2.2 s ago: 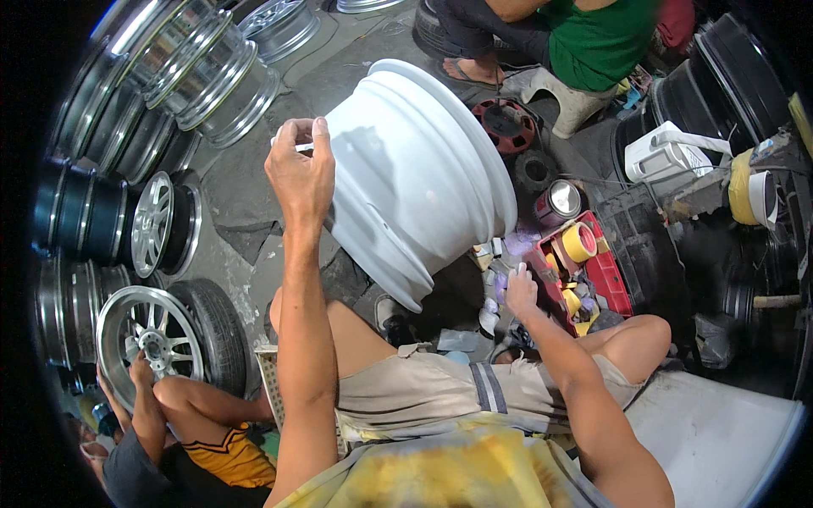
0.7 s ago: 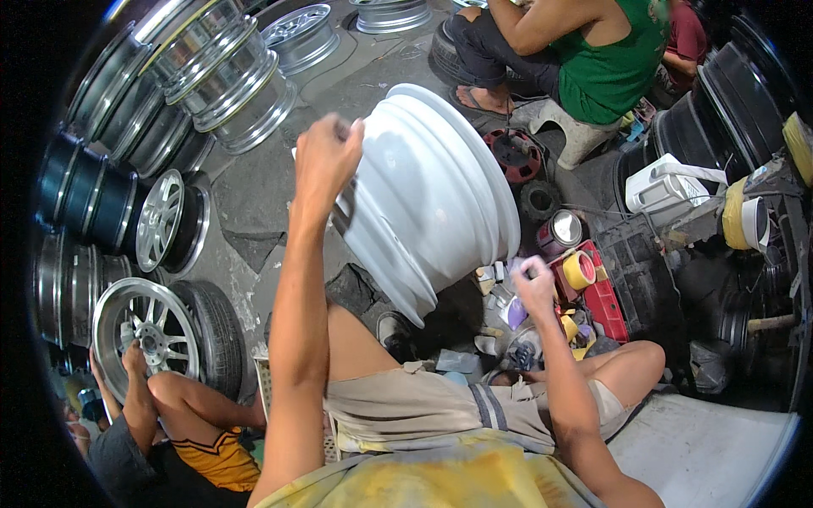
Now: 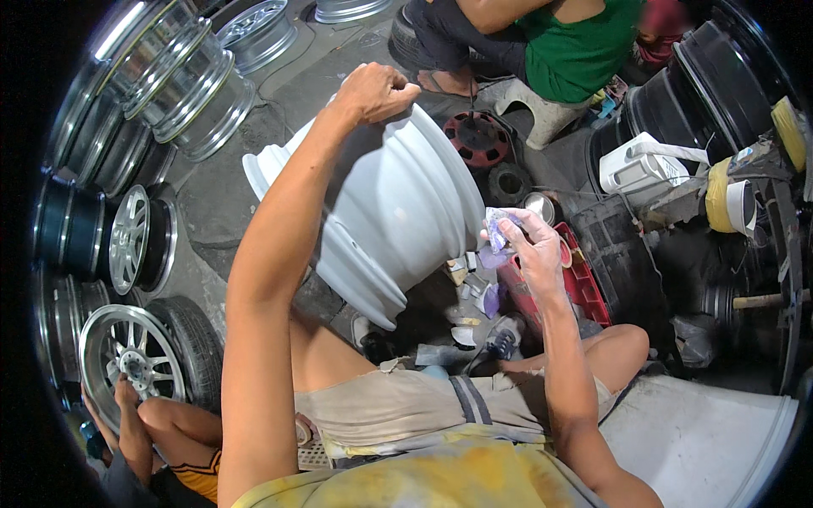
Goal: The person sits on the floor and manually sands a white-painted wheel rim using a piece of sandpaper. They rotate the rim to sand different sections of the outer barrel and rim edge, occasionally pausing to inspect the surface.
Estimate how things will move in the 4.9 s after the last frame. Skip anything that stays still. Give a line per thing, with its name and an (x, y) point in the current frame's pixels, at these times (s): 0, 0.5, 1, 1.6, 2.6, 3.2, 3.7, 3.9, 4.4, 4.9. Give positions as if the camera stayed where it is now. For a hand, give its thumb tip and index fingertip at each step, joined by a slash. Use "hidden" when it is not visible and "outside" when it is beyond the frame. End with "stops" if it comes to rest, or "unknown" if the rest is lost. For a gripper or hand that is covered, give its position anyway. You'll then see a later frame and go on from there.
crumpled purple-white sandpaper: (499, 230) (523, 254) (521, 246) hidden hidden hidden hidden hidden hidden hidden
purple sandpaper disc: (492, 258) (492, 258) (492, 258) (492, 258) (504, 262) (506, 248) (508, 237) (509, 233) (527, 243) (536, 160)
left hand: (415, 88)/(395, 91) (427, 93)/(403, 97) (412, 72)/(384, 81) (425, 81)/(390, 97) (445, 97)/(421, 106) (439, 96)/(417, 103) (446, 92)/(426, 111) (454, 81)/(432, 105) (433, 81)/(400, 104) (510, 122)/(484, 142)
right hand: (504, 221)/(498, 218) (525, 246)/(521, 247) (535, 243)/(532, 237) (459, 277)/(457, 269) (521, 270)/(518, 258) (484, 250)/(488, 239) (484, 240)/(490, 235) (509, 218)/(509, 220) (541, 212)/(530, 213) (564, 132)/(556, 135)

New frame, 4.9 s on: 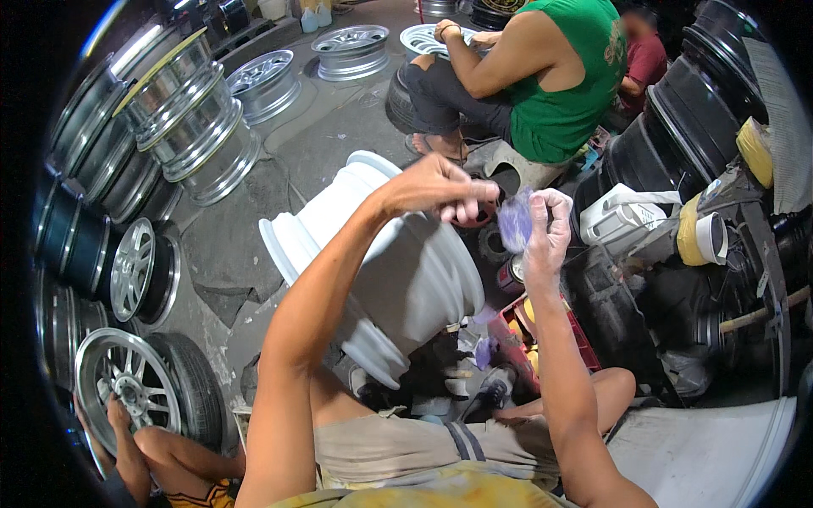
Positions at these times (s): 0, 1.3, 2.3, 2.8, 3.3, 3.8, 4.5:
purple sandpaper disc: (514, 224) (489, 244) (447, 245) (452, 258) (443, 244) (454, 255) (460, 263)
left hand: (487, 193)/(466, 211) (442, 153)/(418, 167) (413, 154)/(392, 174) (414, 157)/(394, 172) (416, 159)/(397, 175) stops
right hand: (537, 197)/(530, 200) (480, 244)/(482, 239) (426, 253)/(426, 232) (426, 262)/(426, 239) (424, 254)/(421, 235) (430, 254)/(429, 236) (433, 263)/(435, 247)

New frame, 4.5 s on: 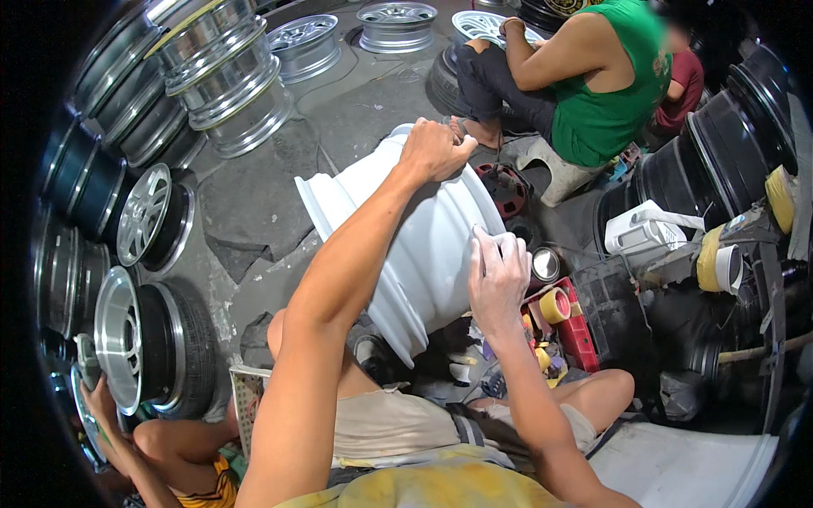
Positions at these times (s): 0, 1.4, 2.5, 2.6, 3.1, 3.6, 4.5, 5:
purple sandpaper disc: (495, 248) (483, 219) (489, 236) (485, 219) (493, 249) (487, 230) (486, 218) (503, 342)
left hand: (469, 136)/(445, 153) (469, 137)/(446, 144) (471, 141)/(448, 150) (478, 140)/(455, 148) (468, 141)/(445, 150) (471, 140)/(447, 153) (472, 132)/(448, 141) (437, 148)/(420, 125)
right hand: (474, 243)/(479, 227) (465, 224)/(468, 205) (474, 238)/(471, 221) (471, 222)/(467, 204) (478, 254)/(473, 235) (475, 238)/(471, 218) (467, 221)/(464, 201) (506, 330)/(503, 326)

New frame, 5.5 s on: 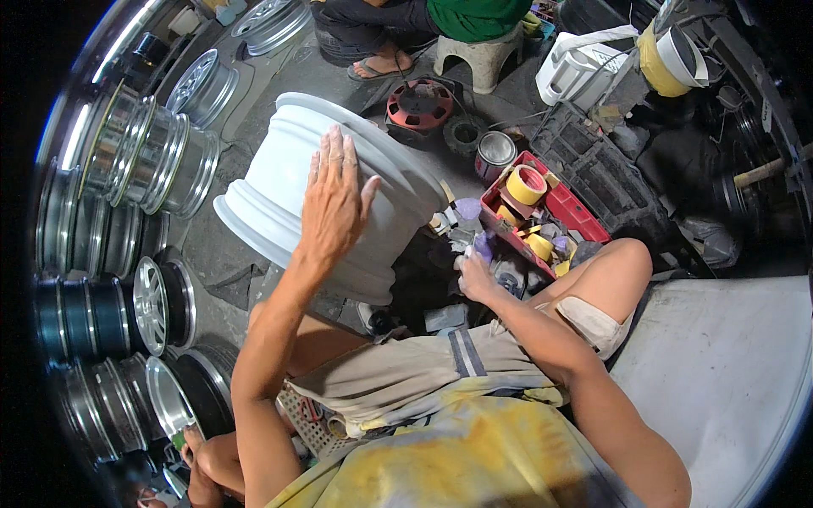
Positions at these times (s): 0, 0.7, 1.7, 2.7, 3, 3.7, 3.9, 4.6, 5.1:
small folded sandpaper scrap: hidden hidden hidden (320, 143) (331, 136) (321, 138) (349, 151) (336, 143) (308, 133)
white-backed sandpaper piece: hidden hidden (483, 237) (437, 137) (419, 146) (422, 147) (424, 146) (484, 238) hidden
left hand: (377, 182)/(351, 137) (456, 280)/(449, 269) (454, 285)/(442, 284) (330, 172)/(331, 135) (333, 165)/(334, 133) (330, 163)/(321, 129) (352, 169)/(346, 141) (343, 167)/(341, 137) (319, 157)/(312, 128)
right hand: (460, 269)/(457, 266) (475, 244)/(476, 242) (481, 239)/(484, 238) (418, 141)/(417, 139) (393, 151)/(399, 151) (399, 171)/(411, 162) (400, 172)/(406, 160) (481, 225)/(483, 231) (477, 286)/(482, 275)

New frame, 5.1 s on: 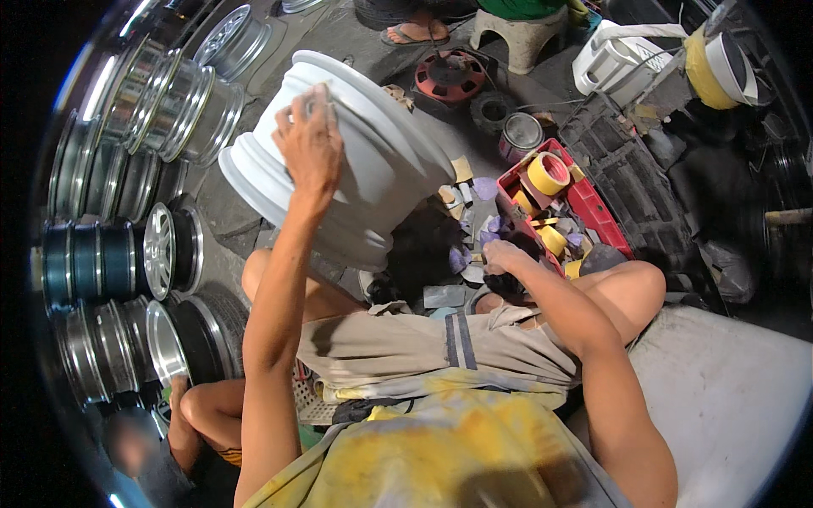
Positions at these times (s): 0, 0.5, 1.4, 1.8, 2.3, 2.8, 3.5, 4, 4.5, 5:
white-painted wheel rim: (337, 159) (339, 156) (331, 159) (328, 150) (348, 155) (349, 158) (341, 162) (348, 155) (354, 151) (354, 150)
small folded sandpaper scrap: (323, 93) (353, 103) (299, 77) hidden hidden hidden hidden hidden hidden hidden
gray rectangular sanding pad: (445, 296) (445, 296) (451, 223) (459, 146) (328, 90) (299, 63) (355, 110) (353, 99) (383, 127) (366, 111)
left hand: (332, 118)/(327, 88) (359, 128)/(358, 98) (341, 95)/(304, 73) (408, 204)/(405, 188) (238, 146)/(236, 151) (243, 151)/(234, 149) (238, 161)/(226, 161) (235, 150)/(234, 154) (241, 144)/(238, 147) (242, 143)/(240, 147)
right hand: (485, 269)/(493, 259) (449, 281)/(450, 279) (447, 239)/(454, 216) (460, 167)/(454, 137) (336, 111)/(325, 85) (306, 85)/(313, 73) (356, 116)/(358, 102) (360, 110)/(357, 89) (393, 147)/(376, 124) (378, 135)/(360, 111)

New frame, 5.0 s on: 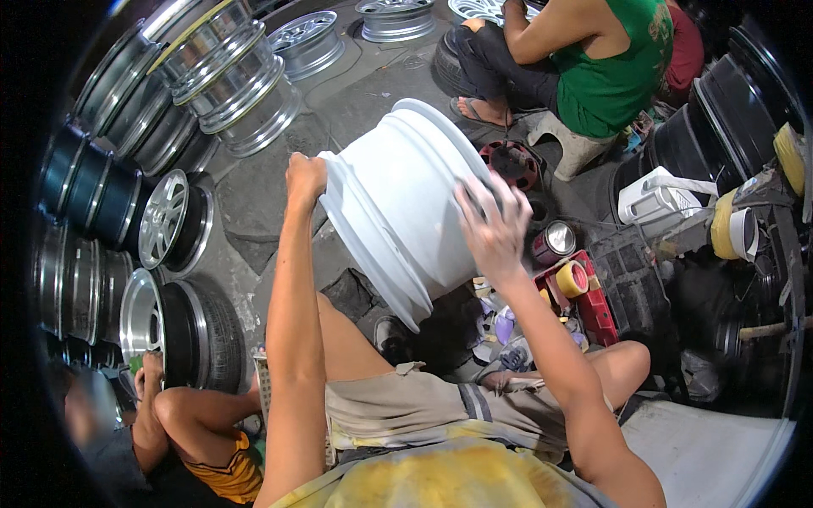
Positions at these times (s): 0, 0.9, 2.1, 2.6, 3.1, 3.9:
white-painted wheel rim: (413, 210) (410, 210) (394, 202) (395, 201) stops
gray rectangular sanding pad: (467, 190) (478, 215) (463, 338) (454, 353) stops
left hand: (313, 159)/(305, 160) (311, 159)/(304, 161) (292, 144)/(285, 150) (295, 145)/(289, 151) stops
right hand: (466, 215)/(462, 188) (478, 232)/(471, 210) (455, 333)/(462, 330) (495, 328)/(502, 317) (463, 343)/(484, 332) (490, 337)/(496, 332)

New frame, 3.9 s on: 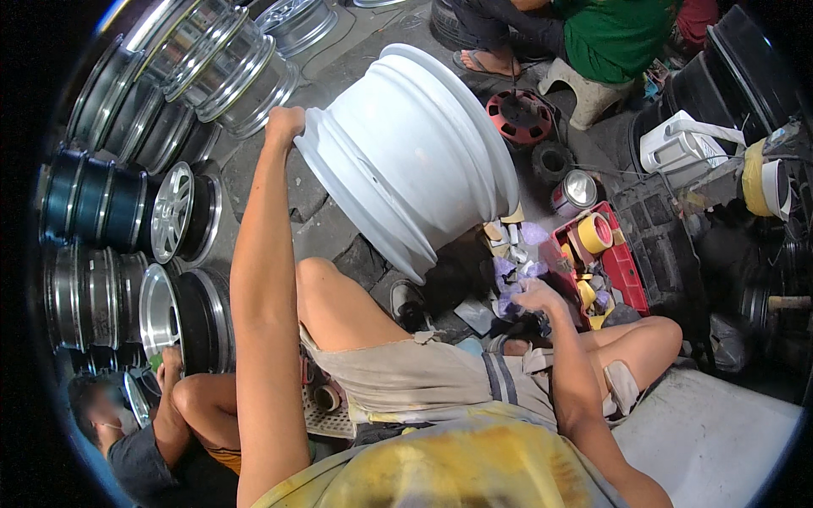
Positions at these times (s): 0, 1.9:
small folded purple sandpaper: (516, 293) (452, 188)
right hand: (512, 297)/(519, 292) (444, 185)/(439, 159)

